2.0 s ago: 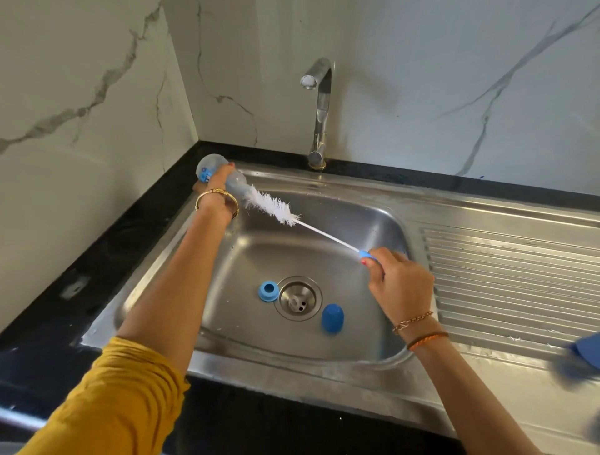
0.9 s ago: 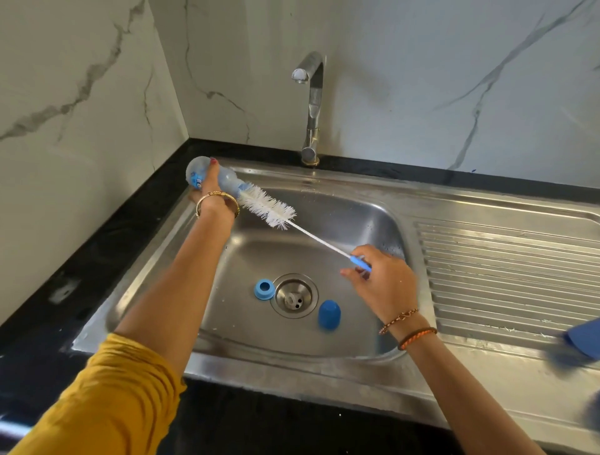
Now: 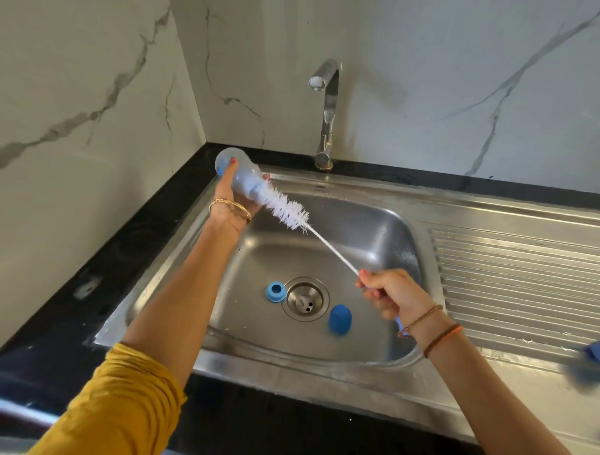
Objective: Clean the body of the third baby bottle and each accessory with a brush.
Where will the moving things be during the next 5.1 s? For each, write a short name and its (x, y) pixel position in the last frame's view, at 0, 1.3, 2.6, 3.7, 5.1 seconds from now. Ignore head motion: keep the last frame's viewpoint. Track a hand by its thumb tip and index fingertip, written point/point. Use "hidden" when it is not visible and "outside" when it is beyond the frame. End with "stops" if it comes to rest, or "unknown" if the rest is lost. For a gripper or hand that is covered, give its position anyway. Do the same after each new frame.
blue and white bottle brush: (300, 220) (340, 241) (313, 224) (300, 213) (301, 199)
clear printed baby bottle: (241, 173) (191, 182) (274, 209) (274, 213) (270, 215)
left hand: (238, 158)/(249, 170) (203, 162)/(175, 183) (259, 196)/(256, 198) (265, 199)/(260, 203) (254, 216)/(279, 220)
right hand: (357, 271)/(358, 286) (388, 289)/(393, 306) (345, 293)/(334, 265) (333, 271)/(322, 285) (320, 263)/(319, 272)

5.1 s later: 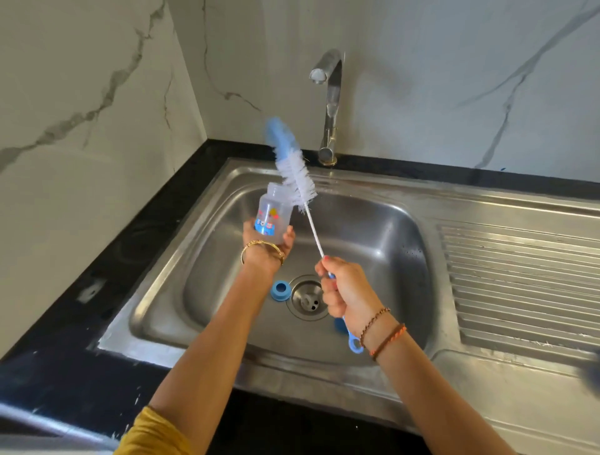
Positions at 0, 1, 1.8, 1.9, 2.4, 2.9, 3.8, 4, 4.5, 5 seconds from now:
blue and white bottle brush: (304, 198) (300, 187) (322, 190) (314, 187) (303, 213) (312, 238) (309, 256) (313, 257) (319, 257) (308, 236)
clear printed baby bottle: (273, 214) (286, 214) (290, 214) (288, 218) (286, 211) (309, 228) (262, 310) stops
blue bottle screw ring: (280, 290) (280, 290) (280, 290) (280, 290) (280, 290) (280, 290) (280, 290) (280, 290) (286, 275) (240, 201)
left hand: (256, 216)/(282, 219) (273, 217)/(288, 223) (270, 212)/(284, 219) (261, 211)/(273, 220) (265, 198)/(271, 203) (295, 223)/(296, 220) (270, 318)/(267, 295) (284, 287)/(267, 280) (293, 277)/(285, 275) (233, 185)/(246, 193)
right hand: (324, 263)/(323, 274) (314, 256)/(324, 268) (329, 251)/(332, 259) (335, 251)/(330, 266) (336, 271)/(325, 289) (354, 298)/(345, 319) (333, 297)/(334, 298) (333, 296)/(333, 298) (348, 292)/(340, 297) (370, 270)/(367, 272)

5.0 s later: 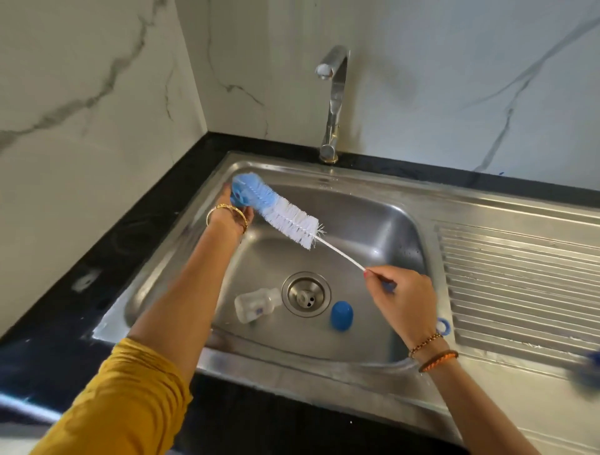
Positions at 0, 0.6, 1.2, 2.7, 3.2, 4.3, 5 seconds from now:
blue and white bottle brush: (307, 233) (304, 226) (312, 213) (281, 213) (330, 216) (298, 214) (295, 195)
blue bottle screw ring: (240, 195) (240, 181) (238, 173) (205, 171) (200, 152) (292, 192) (283, 196)
left hand: (234, 179)/(247, 188) (239, 162)/(243, 174) (229, 156)/(237, 170) (197, 156)/(203, 175) (189, 134)/(192, 154) (288, 190)/(287, 185) (269, 186)/(285, 193)
right hand: (369, 269)/(365, 270) (354, 266)/(344, 274) (383, 264)/(365, 258) (357, 251)/(365, 265) (374, 262)/(377, 282) (332, 268)/(323, 280) (332, 263)/(320, 281)

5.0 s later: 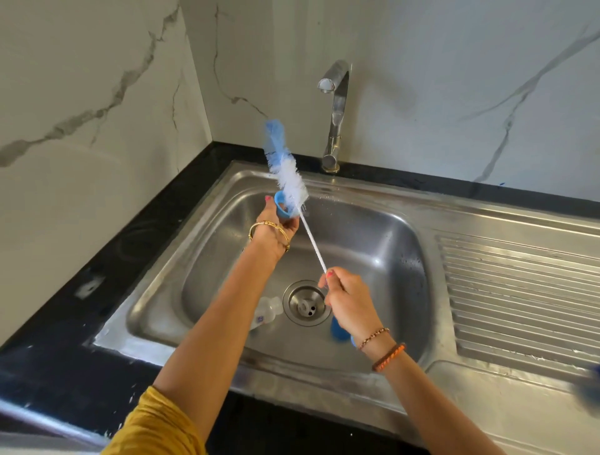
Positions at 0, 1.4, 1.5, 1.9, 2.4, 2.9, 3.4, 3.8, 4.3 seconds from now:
blue and white bottle brush: (297, 204) (307, 205) (302, 200) (295, 201) (318, 209) (317, 222) (312, 233) (315, 255) (320, 265)
blue bottle screw ring: (285, 205) (291, 207) (299, 207) (292, 202) (290, 205) (281, 217) (294, 244) (277, 263) (273, 281)
left hand: (272, 194)/(287, 202) (280, 198)/(295, 199) (285, 197)/(299, 199) (281, 195)/(294, 194) (287, 193)/(291, 201) (272, 215)/(292, 221) (302, 248)/(290, 244) (287, 263)/(273, 253) (276, 291)/(273, 267)
right hand: (333, 272)/(321, 290) (346, 275)/(336, 283) (334, 272)/(322, 280) (331, 276)/(319, 285) (352, 288)/(340, 305) (351, 288)/(339, 303) (349, 283)/(338, 298) (350, 291)/(353, 304) (361, 294)/(357, 300)

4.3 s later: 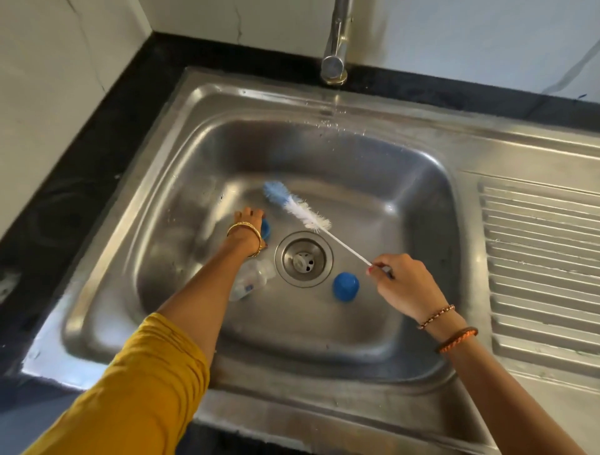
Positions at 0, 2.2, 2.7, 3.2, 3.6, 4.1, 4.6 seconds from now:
blue and white bottle brush: (320, 225) (303, 220) (316, 212) (305, 217) (306, 212) (296, 216) (312, 185)
clear bottle nipple: hidden (169, 156) (183, 129) (188, 147) (184, 129) (178, 104) hidden
left hand: (267, 246)/(261, 215) (173, 158)/(160, 144) (171, 104)/(182, 105) (185, 118)/(196, 118) (173, 88)/(189, 94) (170, 86)/(176, 77) (178, 107)/(194, 100)
right hand: (371, 263)/(366, 269) (427, 289)/(420, 283) (426, 284)/(423, 297) (402, 290)/(396, 315) (385, 279)/(386, 291) (367, 293)/(370, 315) (420, 245)/(431, 278)

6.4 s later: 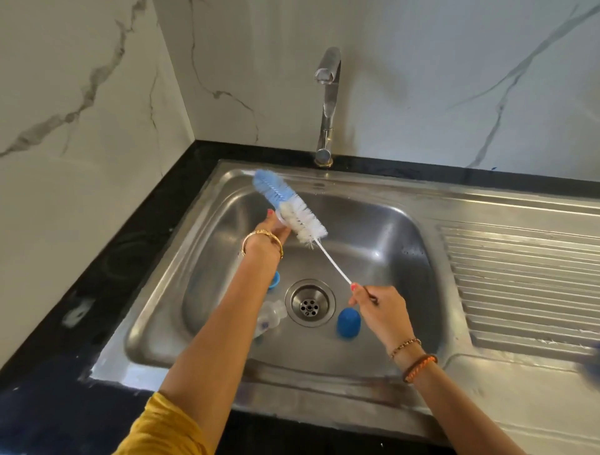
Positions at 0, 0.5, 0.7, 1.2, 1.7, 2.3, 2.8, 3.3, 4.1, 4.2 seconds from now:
blue and white bottle brush: (313, 235) (299, 216) (294, 231) (298, 221) (308, 232) (310, 246) (342, 247) (389, 265) (324, 242) (317, 240)
clear bottle nipple: hidden hidden hidden (288, 229) (270, 264) (253, 297) stops
blue dome bottle cap: (349, 323) (349, 323) (349, 323) (349, 323) (349, 323) (349, 323) (349, 323) (351, 322) (217, 225) (209, 211)
right hand: (351, 283)/(347, 308) (315, 265)/(305, 278) (318, 285)/(307, 296) (318, 269)/(310, 278) (344, 284)/(342, 299) (349, 296)/(346, 313) (383, 297)/(373, 306) (439, 326)/(424, 328) (389, 287)/(397, 304) (386, 283)/(396, 305)

